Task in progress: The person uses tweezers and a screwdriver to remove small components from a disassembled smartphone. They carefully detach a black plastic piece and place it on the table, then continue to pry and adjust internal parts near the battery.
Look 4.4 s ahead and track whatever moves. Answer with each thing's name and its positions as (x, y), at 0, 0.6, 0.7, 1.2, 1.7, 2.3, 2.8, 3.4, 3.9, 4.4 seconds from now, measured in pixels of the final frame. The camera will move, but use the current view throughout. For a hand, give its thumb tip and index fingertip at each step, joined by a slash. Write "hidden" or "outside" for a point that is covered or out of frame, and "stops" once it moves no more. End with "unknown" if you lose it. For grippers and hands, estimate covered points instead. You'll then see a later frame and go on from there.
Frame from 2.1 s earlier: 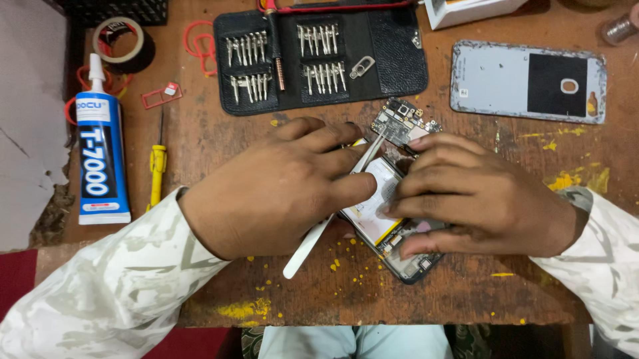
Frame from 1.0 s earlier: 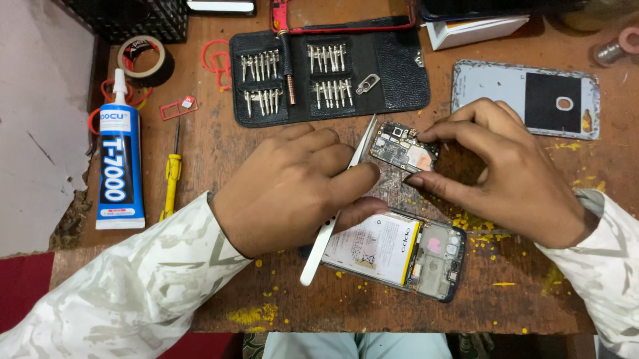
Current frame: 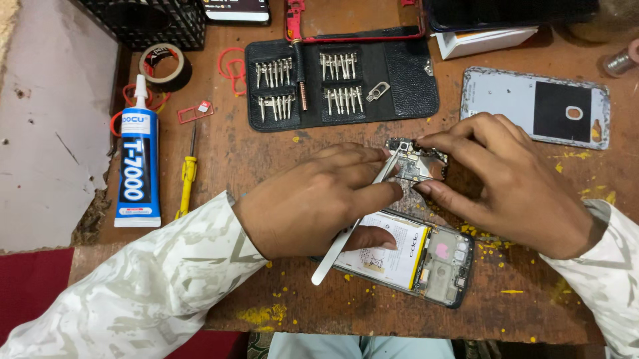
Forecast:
silver metal tweezers: (356, 216) (360, 193) (359, 191) (362, 182) (364, 198) (366, 201) (356, 195) (341, 191) (335, 187) (336, 187)
small phone circuit board: (415, 162) (409, 167) (409, 169) (414, 171) (427, 191) (425, 196) (422, 185) (422, 179) (414, 181) (409, 183)
left hand: (387, 249)/(389, 193) (383, 215)/(401, 165) (383, 207)/(398, 159) (392, 203)/(404, 136) (384, 202)/(387, 186) (381, 203)/(388, 188) (380, 195)/(379, 179) (390, 187)/(378, 171) (390, 185)/(380, 169) (386, 192)/(379, 177)
right hand: (425, 196)/(425, 144) (422, 206)/(420, 146) (417, 209)/(427, 154) (423, 208)/(440, 165) (423, 208)/(427, 176) (421, 210)/(425, 184) (424, 209)/(426, 175) (429, 198)/(430, 173) (427, 203)/(431, 186) (424, 206)/(426, 188)

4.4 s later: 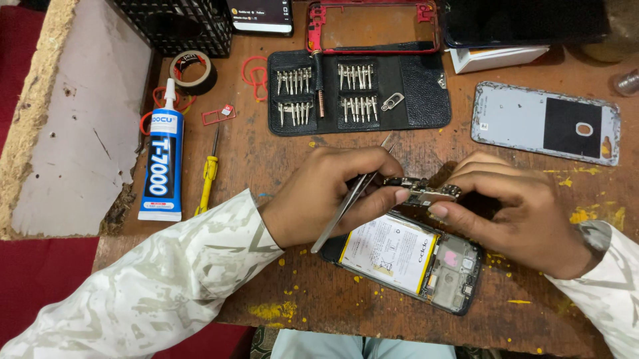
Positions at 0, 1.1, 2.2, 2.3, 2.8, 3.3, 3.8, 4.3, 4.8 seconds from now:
silver metal tweezers: (353, 192) (352, 195) (344, 196) (344, 196) (348, 198) (350, 196) (363, 198) (362, 200) (371, 198)
left hand: (401, 199)/(395, 185) (403, 202)/(398, 193) (394, 193)/(397, 184) (398, 192)/(400, 186) (399, 194)/(395, 189) (405, 186)/(397, 178) (401, 204)/(403, 179) (401, 199)/(406, 179) (401, 224)/(412, 177)
right hand: (437, 215)/(439, 198) (437, 217)/(441, 201) (445, 214)/(446, 196) (445, 214)/(446, 196) (438, 219)/(441, 202) (440, 217)/(441, 178) (438, 208)/(445, 187) (439, 208)/(442, 180) (450, 203)/(455, 192)

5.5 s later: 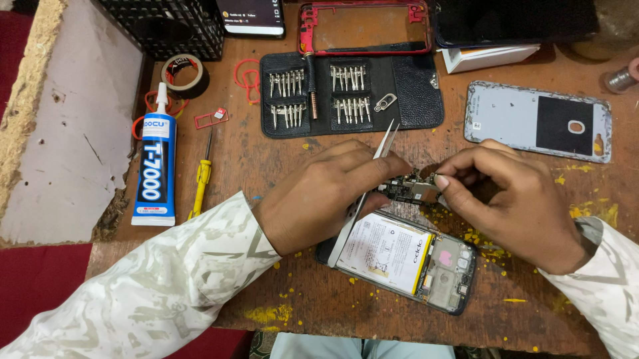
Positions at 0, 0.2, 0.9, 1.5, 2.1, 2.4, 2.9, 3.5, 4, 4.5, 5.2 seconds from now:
silver metal tweezers: (363, 193) (363, 189) (355, 185) (362, 186) (366, 184) (299, 206) (256, 254) (217, 280) (246, 275) (249, 252) (249, 252)
small phone circuit board: (409, 188) (410, 184) (406, 176) (410, 176) stops
opened smartphone body with white battery: (396, 258) (396, 258) (396, 258) (396, 258) (396, 258) (396, 258) (396, 258) (418, 247) stops
left hand: (386, 208)/(404, 169) (382, 202)/(403, 164) (380, 200)/(396, 147) (383, 202)/(398, 139) (392, 201)/(394, 144) (362, 161)/(359, 149) (293, 265)/(290, 214) (273, 257)/(283, 226) (285, 253)/(294, 230) (192, 209)/(166, 205) (202, 224)/(209, 179)
right hand: (443, 186)/(444, 178) (448, 183)/(448, 171) (431, 216)/(433, 158) (431, 214)/(438, 158) (432, 211)/(443, 158) (432, 208)/(445, 162) (416, 243)/(436, 177) (447, 290)/(406, 207) (449, 290)/(410, 205) (447, 288)/(410, 204) (441, 300)/(408, 207)

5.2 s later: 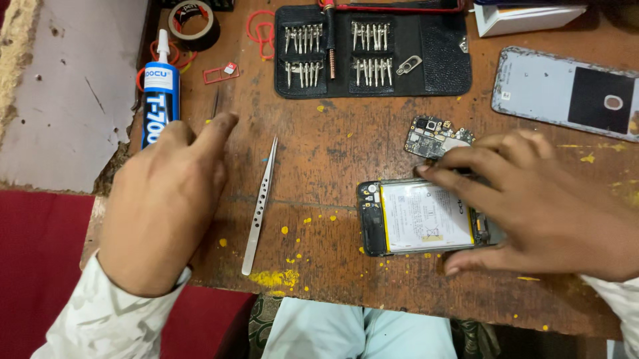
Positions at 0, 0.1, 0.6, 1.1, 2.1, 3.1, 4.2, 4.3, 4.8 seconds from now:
silver metal tweezers: (261, 205) (261, 205) (261, 152) (251, 144) stops
opened smartphone body with white battery: (438, 214) (438, 214) (460, 221) (472, 217) (481, 212) (514, 180) (514, 159) (517, 145) (533, 111)
yellow screwdriver: (211, 130) (221, 127) (278, 192) (427, 142) (427, 170) (408, 182) (388, 131) (380, 122) (374, 111)
left hand: (212, 171)/(221, 122) (216, 171)/(234, 136) (263, 214)/(290, 184) (456, 161)/(478, 126) (432, 196)/(468, 140) (398, 200)/(436, 157) (420, 155)/(432, 87) (410, 146)/(421, 77) (403, 127)/(409, 52)
right hand: (457, 272)/(433, 173) (458, 271)/(439, 175) (469, 271)/(453, 178) (454, 272)/(446, 175) (467, 262)/(457, 169) (486, 222)/(524, 123) outside/(616, 34) outside/(592, 44) (550, 190)/(482, 197)

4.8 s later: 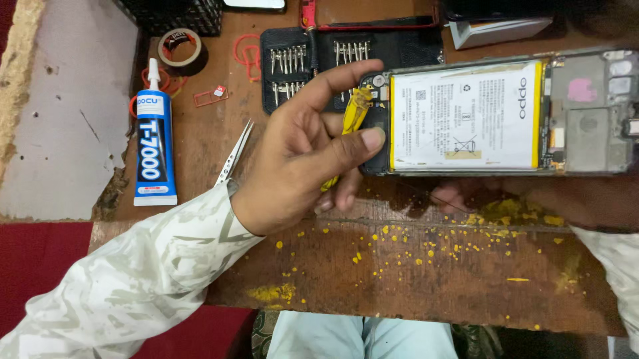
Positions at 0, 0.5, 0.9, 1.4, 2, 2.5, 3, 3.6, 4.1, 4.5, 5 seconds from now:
opened smartphone body with white battery: (496, 117) (449, 141) (445, 188) (446, 204) (441, 206) stops
yellow screwdriver: (349, 125) (362, 138) (381, 169) (378, 184) (369, 148) (372, 158) (371, 158) (386, 165) (399, 171) (402, 178) (406, 189)
left hand: (373, 140)/(376, 69) (382, 156)/(380, 91) (393, 189)/(402, 128) (381, 200)/(386, 176) (388, 155)/(399, 124) (399, 165)/(393, 145) (392, 168)/(383, 153) (377, 209)/(435, 163) (408, 222)/(445, 173) (394, 208)/(439, 166) (412, 208)/(426, 157)
right hand: (527, 189)/(467, 199) (552, 283)/(476, 260) (549, 276)/(487, 252) (540, 223)/(513, 223) (459, 268)/(430, 184) (446, 264)/(428, 186) (447, 265)/(429, 186) (447, 258)/(432, 190) (441, 256)/(425, 184) (442, 259)/(428, 179) (445, 260)/(424, 184)

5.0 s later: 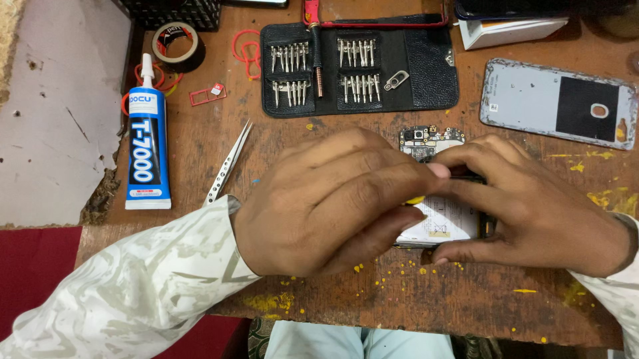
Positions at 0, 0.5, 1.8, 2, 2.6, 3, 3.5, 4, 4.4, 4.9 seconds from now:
yellow screwdriver: (412, 200) hidden (423, 201) (420, 207) (415, 201) (423, 195) (412, 180) (407, 188) hidden hidden
left hand: (419, 219)/(436, 167) (405, 221)/(429, 175) (407, 226)/(441, 162) (418, 223)/(449, 164) (408, 224)/(433, 163) (417, 221)/(443, 161) (410, 205)/(429, 151) (403, 200)/(436, 161) (422, 234)/(438, 174) (421, 238)/(450, 182)

